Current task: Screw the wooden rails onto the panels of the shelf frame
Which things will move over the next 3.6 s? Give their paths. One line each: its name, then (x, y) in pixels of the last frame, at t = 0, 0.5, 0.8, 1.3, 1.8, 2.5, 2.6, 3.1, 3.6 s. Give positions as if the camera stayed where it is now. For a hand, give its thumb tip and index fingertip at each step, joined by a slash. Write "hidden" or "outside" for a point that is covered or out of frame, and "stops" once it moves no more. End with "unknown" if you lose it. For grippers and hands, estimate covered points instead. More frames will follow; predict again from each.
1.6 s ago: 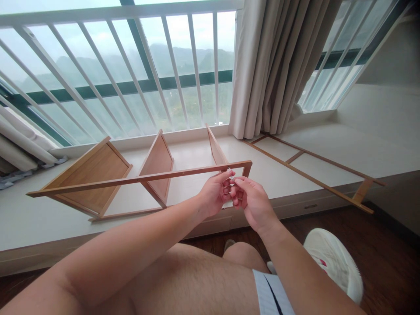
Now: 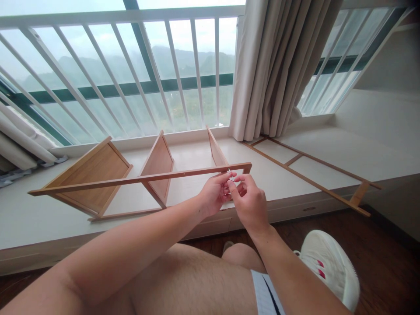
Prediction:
right hand: (231, 183)/(235, 182) (237, 182)/(234, 186) (239, 181)/(237, 188) (234, 184)/(236, 185) (233, 183)/(235, 185) (234, 181)/(234, 183) (235, 181)/(234, 183) (238, 180)/(233, 184) (235, 181)/(234, 184)

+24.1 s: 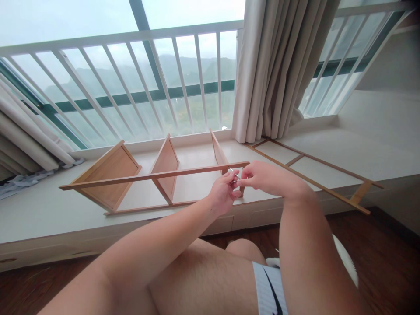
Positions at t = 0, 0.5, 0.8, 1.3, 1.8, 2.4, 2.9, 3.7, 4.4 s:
right hand: (239, 184)/(250, 190) (235, 179)/(247, 185) (234, 179)/(244, 186) (234, 177)/(238, 186) (233, 179)/(237, 186) (233, 185)/(244, 184) (233, 181)/(242, 182) (233, 179)/(236, 188) (229, 181)/(242, 184)

